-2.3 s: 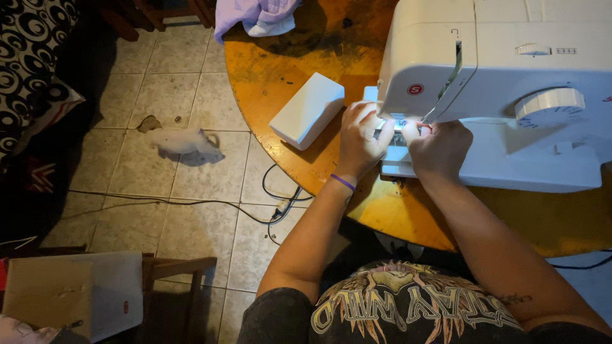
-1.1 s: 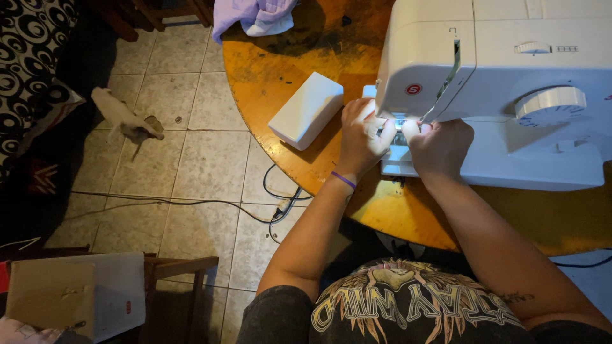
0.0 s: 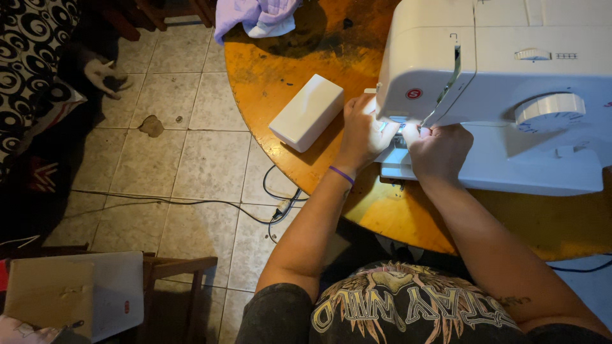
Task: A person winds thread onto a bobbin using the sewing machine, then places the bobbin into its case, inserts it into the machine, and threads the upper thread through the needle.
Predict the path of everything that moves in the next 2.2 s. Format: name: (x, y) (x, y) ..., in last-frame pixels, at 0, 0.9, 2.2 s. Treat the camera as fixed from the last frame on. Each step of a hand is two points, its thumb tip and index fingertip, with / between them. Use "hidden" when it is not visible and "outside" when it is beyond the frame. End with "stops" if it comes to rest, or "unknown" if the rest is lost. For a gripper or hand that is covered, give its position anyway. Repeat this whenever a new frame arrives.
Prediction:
left hand: (395, 119)/(391, 106) (396, 117)/(393, 107) (362, 108)/(366, 106)
right hand: (424, 127)/(422, 138) (418, 126)/(427, 141) (413, 143)/(419, 143)

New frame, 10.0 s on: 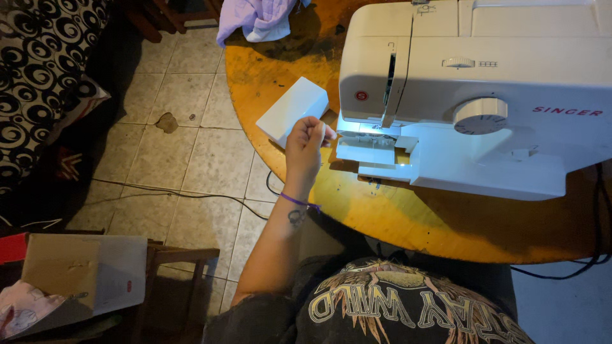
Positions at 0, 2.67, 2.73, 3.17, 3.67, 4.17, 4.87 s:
white hinged bobbin cover: (365, 154) (365, 154) (365, 154) (365, 154) (365, 154) (370, 150) (371, 140)
thin sewing thread: (336, 136) (333, 100) (334, 96) (335, 86) (341, 104) stops
left hand: (321, 123)/(322, 123) (323, 83)/(327, 82) (327, 82)/(330, 83) (308, 68)/(318, 54) (332, 154)/(321, 145) (353, 154)/(347, 149) (345, 139)/(338, 129)

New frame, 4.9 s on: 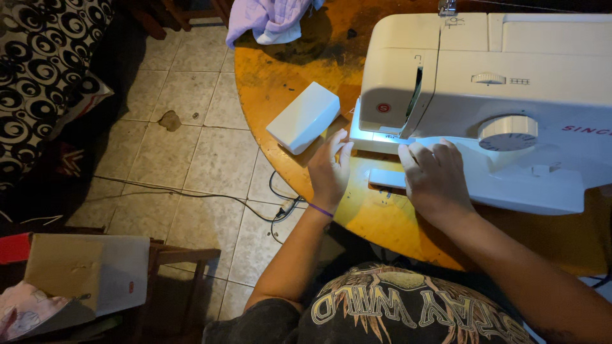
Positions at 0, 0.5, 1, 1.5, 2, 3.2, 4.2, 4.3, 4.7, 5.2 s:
white plastic accessory tray: (303, 118) (307, 115) (321, 163) (365, 180) (380, 168) (369, 162) (389, 163) stops
left hand: (350, 143)/(344, 133) (308, 142)/(271, 115) (307, 189)/(286, 149) (341, 205)/(329, 152) (357, 190)/(337, 128) (346, 183)/(329, 126) (373, 186)/(348, 124) (380, 187)/(348, 124) (382, 184)/(349, 127) (376, 178)/(350, 126)
right hand: (408, 166)/(403, 148) (421, 187)/(431, 164) (420, 204)/(429, 163) (411, 213)/(414, 171) (409, 210)/(410, 177) (409, 202)/(400, 169) (431, 200)/(420, 169) (428, 200)/(420, 169) (435, 194)/(424, 172) (438, 204)/(439, 185)

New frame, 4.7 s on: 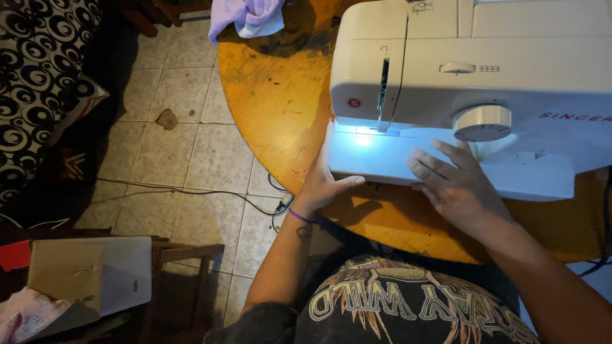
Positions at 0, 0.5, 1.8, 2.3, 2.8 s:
lilac and white cloth: (248, 17) (248, 17) (248, 17) outside (247, 10)
left hand: (363, 178)/(330, 120) (355, 173)/(331, 120) (303, 85)/(297, 73) (282, 42)/(272, 22) (238, 39)/(237, 38)
right hand: (422, 184)/(408, 162) (424, 195)/(423, 176) (541, 192)/(573, 166) (542, 193)/(560, 170) (537, 188)/(563, 165)

